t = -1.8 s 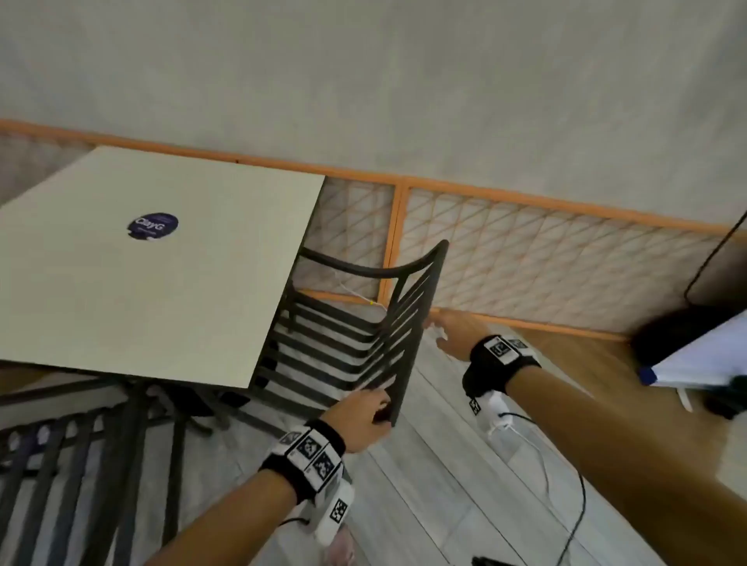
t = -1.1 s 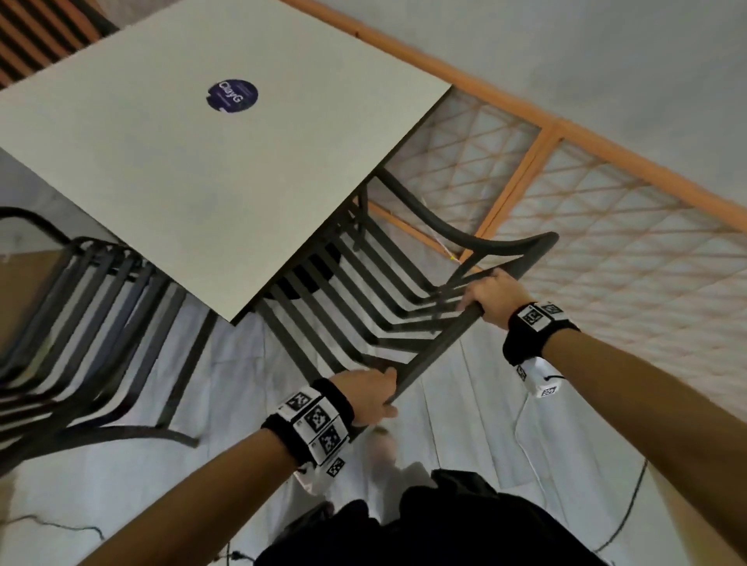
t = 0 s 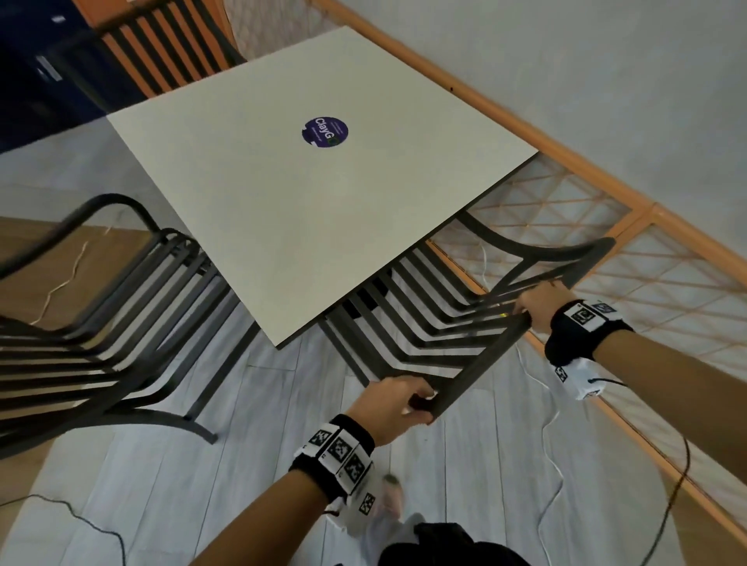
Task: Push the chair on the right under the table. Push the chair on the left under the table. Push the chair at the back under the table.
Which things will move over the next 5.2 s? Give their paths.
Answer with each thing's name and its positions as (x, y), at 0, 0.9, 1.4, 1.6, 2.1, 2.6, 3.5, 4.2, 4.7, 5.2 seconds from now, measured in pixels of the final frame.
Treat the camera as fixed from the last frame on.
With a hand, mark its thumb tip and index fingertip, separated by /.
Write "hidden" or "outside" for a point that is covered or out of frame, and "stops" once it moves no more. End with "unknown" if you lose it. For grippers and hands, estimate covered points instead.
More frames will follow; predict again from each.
dark slatted armchair: (446, 317) outside stops
dark slatted armchair: (123, 327) outside outside outside outside outside (38, 286) (47, 42) stops
dark slatted armchair: (158, 53) (158, 53) (158, 53) (158, 53) (158, 53) (158, 53) (158, 53) (158, 53) (186, 86) (210, 114)
left hand: (427, 412)/(432, 395) outside outside outside outside outside outside outside unknown
right hand: (526, 317)/(517, 318) outside outside outside outside outside outside outside unknown

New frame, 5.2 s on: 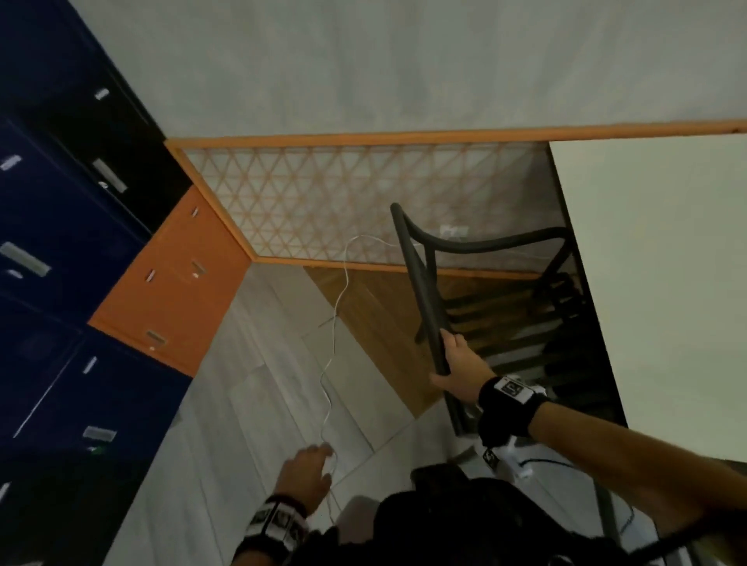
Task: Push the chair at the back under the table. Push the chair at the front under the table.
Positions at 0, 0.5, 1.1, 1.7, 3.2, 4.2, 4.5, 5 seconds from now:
dark slatted armchair: (484, 341) (483, 336) (489, 315) (510, 296) (493, 303) (497, 284) (497, 278) (515, 289)

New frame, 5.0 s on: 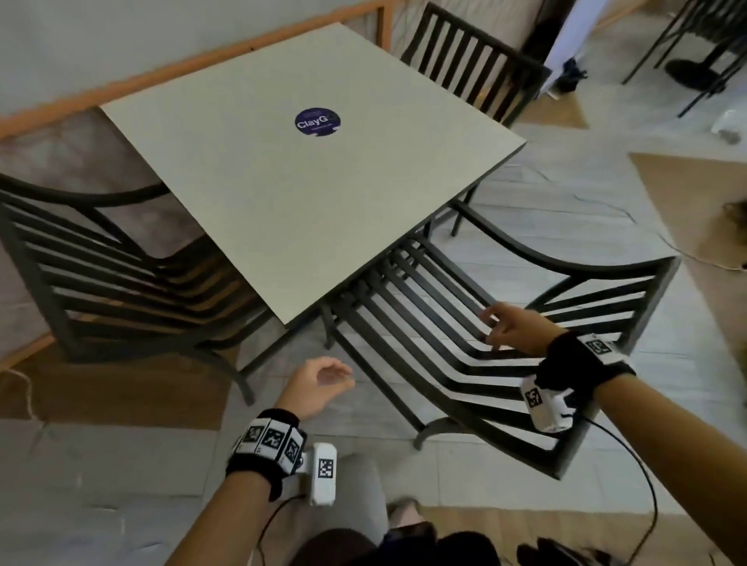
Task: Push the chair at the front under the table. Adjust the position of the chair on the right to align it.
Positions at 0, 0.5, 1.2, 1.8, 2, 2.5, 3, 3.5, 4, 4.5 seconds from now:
dark slatted armchair: (476, 79) (476, 79) (476, 79) (476, 79) (476, 79) (476, 79) (476, 79) (473, 89) (453, 105) (442, 102)
dark slatted armchair: (490, 344) (490, 344) (469, 350) (475, 347) (477, 349) (455, 258) stops
left hand: (351, 387)/(350, 379) (426, 359)/(393, 351) (412, 376)/(382, 367) (421, 386)/(388, 368) (423, 385)/(391, 372) (523, 246)/(508, 228) (608, 139)/(592, 127) (534, 123)/(519, 112) (509, 135)/(495, 123) (495, 127)/(489, 119)
right hand: (486, 343)/(480, 325) (523, 266)/(519, 259) (509, 257)/(511, 249) (517, 261)/(522, 261) (519, 259)/(524, 262) (559, 194)/(553, 189) (625, 75)/(614, 63) (548, 52)/(539, 41) (519, 63)/(513, 41) (510, 54)/(510, 50)

